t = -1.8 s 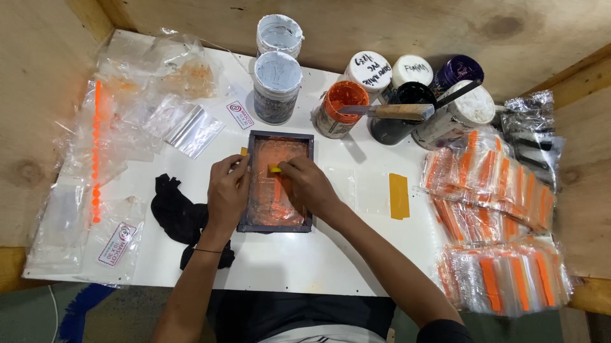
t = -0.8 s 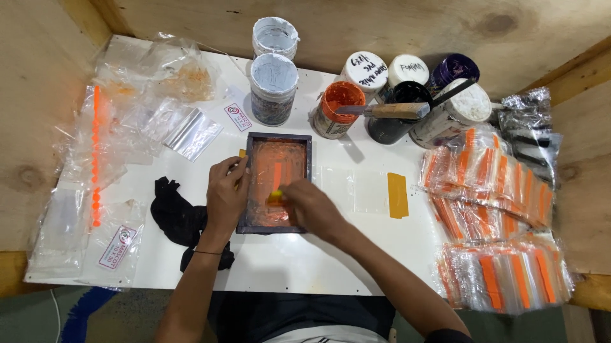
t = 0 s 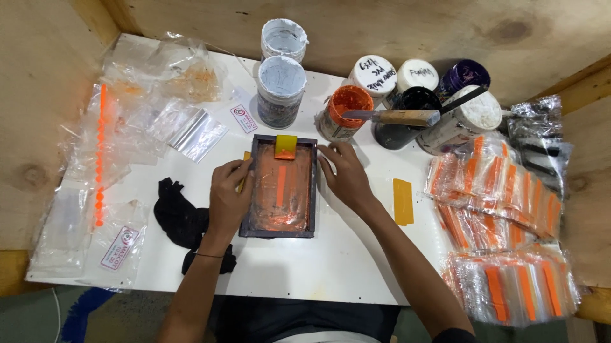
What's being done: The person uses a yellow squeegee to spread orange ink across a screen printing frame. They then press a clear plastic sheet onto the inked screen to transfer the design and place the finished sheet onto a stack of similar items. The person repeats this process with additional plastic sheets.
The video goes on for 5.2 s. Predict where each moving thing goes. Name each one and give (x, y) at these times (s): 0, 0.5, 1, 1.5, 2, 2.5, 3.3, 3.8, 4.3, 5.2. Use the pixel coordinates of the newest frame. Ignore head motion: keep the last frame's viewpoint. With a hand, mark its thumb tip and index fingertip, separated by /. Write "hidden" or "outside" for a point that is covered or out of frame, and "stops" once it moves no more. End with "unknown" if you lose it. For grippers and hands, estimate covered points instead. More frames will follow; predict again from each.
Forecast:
dark screen printing frame with orange ink: (281, 186) (281, 185) (280, 184) (280, 184) (280, 184) (279, 183) (290, 194) (301, 195) (325, 183) (316, 186)
left hand: (250, 172)/(251, 158) (258, 172)/(247, 160) (257, 171)/(249, 164) (255, 171)/(249, 165) (257, 169)/(250, 162) (256, 168)/(250, 163) (264, 177)/(258, 170) (275, 183)/(268, 178) (268, 182)/(267, 176) (267, 183)/(266, 175)
right hand: (320, 157)/(318, 147) (330, 188)/(327, 178) (328, 190)/(325, 179) (329, 190)/(325, 179) (329, 191)/(325, 179) (329, 190)/(325, 178) (340, 186)/(349, 159) (330, 192)/(336, 165) (354, 181)/(359, 157) (342, 181)/(345, 161)

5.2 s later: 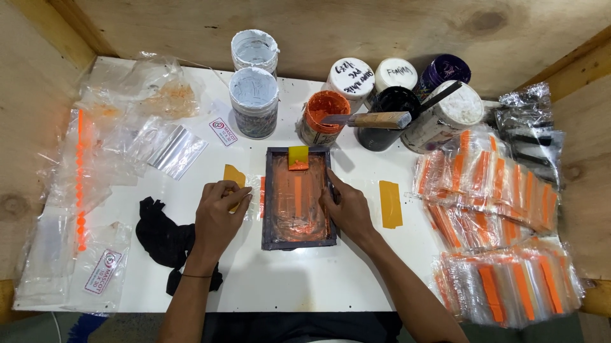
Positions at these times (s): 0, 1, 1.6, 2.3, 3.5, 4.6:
yellow squeegee: (298, 158) (298, 158) (298, 158) (295, 160) (297, 205) (298, 165)
left hand: (249, 197)/(248, 189) (248, 198)/(248, 189) (246, 194)/(248, 187) (299, 252)/(307, 242) (305, 269)/(307, 247) (304, 265)/(306, 249)
right hand: (325, 189)/(327, 169) (378, 202)/(373, 188) (346, 190)/(345, 178) (301, 161)/(301, 149) (306, 219)/(299, 205) (308, 170)/(298, 161)

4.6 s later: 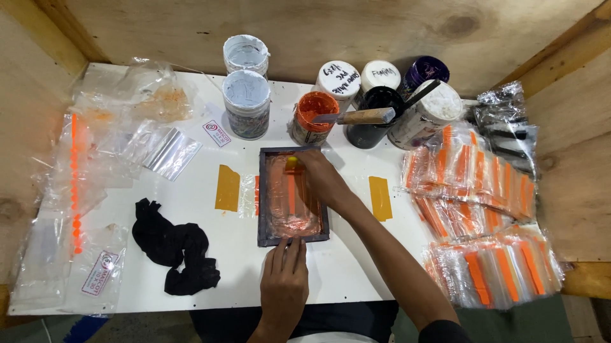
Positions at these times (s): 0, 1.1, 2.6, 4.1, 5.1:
yellow squeegee: (292, 163) (295, 158) (287, 188) (295, 165) (300, 212)
left hand: (300, 260)/(302, 243) (244, 184)/(247, 176) (266, 188)/(265, 181) stops
right hand: (302, 168)/(291, 160) (314, 179)/(322, 165) (289, 192)/(287, 188) (301, 162)/(295, 161) (304, 217)/(301, 212)

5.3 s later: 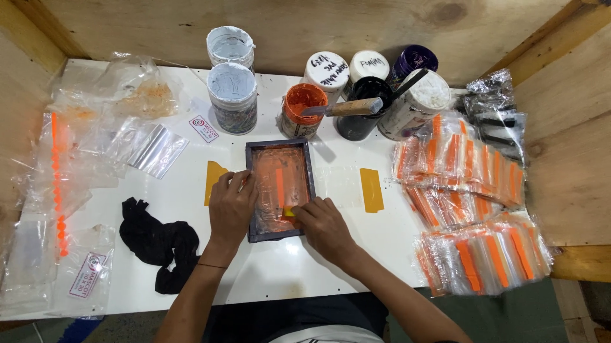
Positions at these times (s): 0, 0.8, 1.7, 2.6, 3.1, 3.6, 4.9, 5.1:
yellow squeegee: (289, 212) (278, 181) (267, 179) (288, 210) (268, 156) (261, 162) (289, 219) (294, 216)
right hand: (298, 217)/(292, 214) (277, 186)/(276, 183) (275, 179)/(267, 177) (297, 216)/(283, 208) (274, 157)/(267, 153) (266, 163)/(259, 159) (297, 221)/(287, 222) (304, 217)/(294, 220)

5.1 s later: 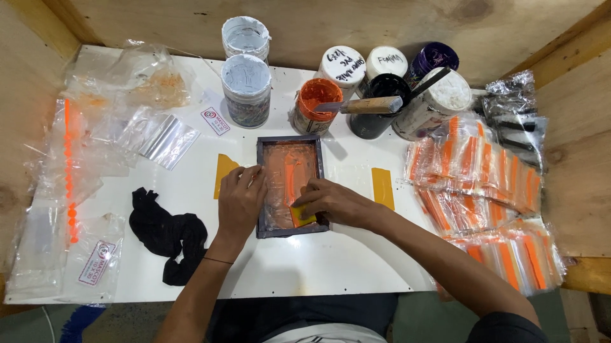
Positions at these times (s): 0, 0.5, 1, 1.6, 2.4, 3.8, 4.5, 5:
yellow squeegee: (303, 214) (302, 214) (302, 214) (306, 203) (302, 196) (298, 171) (304, 158) (297, 157)
right hand: (312, 215)/(302, 218) (309, 217)/(297, 216) (302, 216)/(297, 212) (311, 217)/(301, 211) (314, 200)/(294, 190) (299, 181)/(289, 177) (308, 158)/(303, 139) (301, 158)/(291, 145)

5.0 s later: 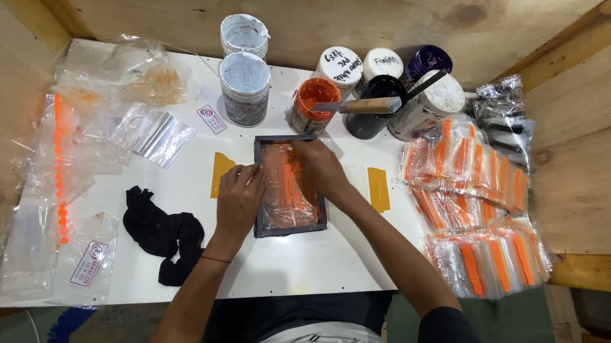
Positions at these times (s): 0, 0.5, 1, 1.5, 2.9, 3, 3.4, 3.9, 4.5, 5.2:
yellow squeegee: (297, 156) (289, 183) (295, 146) (291, 185) (290, 207) (293, 207) (294, 156) (296, 174) (291, 211) (286, 156)
right hand: (301, 157)/(291, 143) (296, 195)/(281, 176) (300, 145)/(291, 139) (294, 190)/(283, 182) (291, 211)/(283, 204) (295, 209)/(287, 204) (303, 154)/(291, 151) (297, 178)/(294, 172) (295, 217)/(289, 209) (292, 155)/(283, 149)

